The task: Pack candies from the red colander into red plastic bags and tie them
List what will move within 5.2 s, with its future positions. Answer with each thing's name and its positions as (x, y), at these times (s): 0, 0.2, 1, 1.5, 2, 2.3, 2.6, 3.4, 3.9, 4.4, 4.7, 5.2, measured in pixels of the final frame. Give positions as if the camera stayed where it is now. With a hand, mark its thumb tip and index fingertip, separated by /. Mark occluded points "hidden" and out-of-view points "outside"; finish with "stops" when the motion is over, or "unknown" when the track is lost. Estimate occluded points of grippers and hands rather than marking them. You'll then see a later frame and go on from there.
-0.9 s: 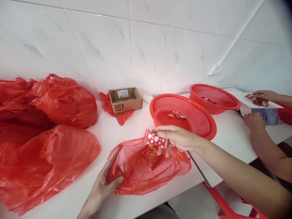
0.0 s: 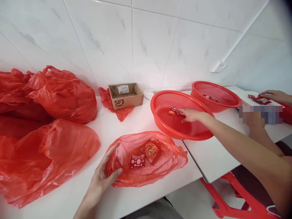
red plastic bag: (145, 159) (145, 159) (145, 161) (142, 160) (143, 160) (144, 159) (142, 159) (142, 159) (139, 159) (142, 162) (139, 158) (136, 162)
small red and white candy bar: (181, 114) (182, 116) (141, 146) (133, 149) stops
red polka-dot candy packet: (176, 110) (176, 110) (176, 110) (177, 110) (171, 116) (165, 122) (132, 156) stops
left hand: (123, 163)/(118, 144) (123, 163)/(119, 144) (120, 163)/(115, 144) (119, 164)/(114, 144) (121, 163)/(115, 143) (121, 165)/(116, 144) (120, 166)/(115, 144) (120, 165)/(115, 144) (119, 166)/(114, 144) (114, 170)/(106, 151) (115, 173)/(110, 170) (87, 155)/(89, 151)

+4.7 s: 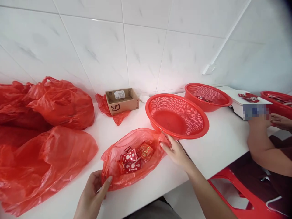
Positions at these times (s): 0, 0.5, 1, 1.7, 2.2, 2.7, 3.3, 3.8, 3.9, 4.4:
red plastic bag: (135, 159) (130, 162) (122, 148) (113, 168) (115, 162) (129, 151) (136, 155) (137, 164) stops
left hand: (111, 175)/(107, 174) (83, 157)/(86, 154) (60, 128)/(60, 112) (135, 137)/(134, 114) (120, 108)/(124, 124) (116, 129)/(126, 128) (90, 179)/(92, 195) (125, 148)/(127, 155) (126, 147)/(126, 157) (118, 151)/(117, 161)
right hand: (162, 144)/(161, 131) (171, 129)/(170, 133) (188, 95)/(184, 98) (125, 116)/(134, 122) (130, 122)/(129, 123) (129, 123)/(119, 117) (154, 127)/(154, 134) (145, 140)/(144, 139) (146, 147)/(144, 145) (151, 138)/(151, 143)

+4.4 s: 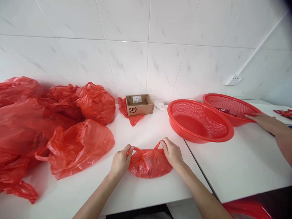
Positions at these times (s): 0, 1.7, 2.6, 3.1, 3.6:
left hand: (132, 146)/(130, 156) (125, 160)/(131, 166) unknown
right hand: (163, 141)/(162, 146) (168, 147)/(173, 157) (151, 167)/(151, 164) (150, 167)/(151, 165) (150, 167)/(150, 166)

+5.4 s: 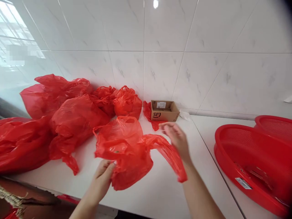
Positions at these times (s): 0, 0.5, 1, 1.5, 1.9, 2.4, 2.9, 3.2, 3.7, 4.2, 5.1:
red plastic bag: (132, 158) (158, 171) (172, 174) (177, 170) (183, 174) (191, 184) (192, 183) (193, 184) (189, 174) (186, 172) (188, 174)
red candy packet with black and white lettering: hidden (246, 170) (246, 170) (246, 170) (246, 170) (243, 166) (241, 162) (240, 159) (187, 175) stops
dark red packet with gold print: hidden (266, 175) (266, 175) (266, 175) (266, 175) hidden hidden hidden hidden hidden (176, 172)
left hand: (120, 160)/(120, 166) (134, 147)/(136, 147) (162, 169)/(169, 166) (142, 164)/(153, 160) (156, 160)/(156, 165) (153, 170)/(159, 162) (157, 170)/(163, 162) (158, 166)/(159, 154) (161, 169)/(163, 153) (164, 170)/(164, 157) (161, 169)/(162, 150)
right hand: (165, 128)/(161, 128) (171, 181)/(171, 192) (181, 185)/(171, 158) (207, 182)/(202, 171) (204, 187)/(185, 163) (241, 164)/(228, 149) unknown

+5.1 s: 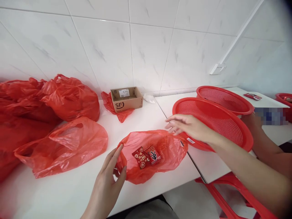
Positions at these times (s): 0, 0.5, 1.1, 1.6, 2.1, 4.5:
maroon packet with pink logo: hidden hidden (149, 149) (132, 161) stops
small dark red candy: hidden hidden hidden hidden (191, 129) (151, 143)
left hand: (124, 164)/(123, 145) (124, 166)/(123, 146) (123, 166)/(120, 146) (121, 172)/(120, 149) (122, 171)/(120, 150) (126, 167)/(119, 147)

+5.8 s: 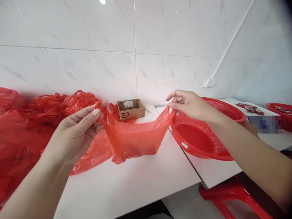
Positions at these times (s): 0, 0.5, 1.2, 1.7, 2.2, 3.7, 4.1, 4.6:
red plastic bag: (137, 137) (139, 134) (133, 140) (134, 137) (138, 147) (141, 149) stops
left hand: (100, 111)/(104, 106) (108, 105)/(111, 110) (136, 107)/(133, 117) (130, 126)/(134, 125) (131, 128)/(137, 125) (131, 139)/(132, 142) (127, 137)/(129, 141) (136, 142)/(133, 140)
right hand: (169, 102)/(170, 100) (163, 102)/(162, 98) (140, 112)/(138, 107) (137, 112)/(131, 110) (141, 126)/(143, 132) (149, 132)/(149, 135) (150, 133)/(150, 135) (145, 136)/(145, 139)

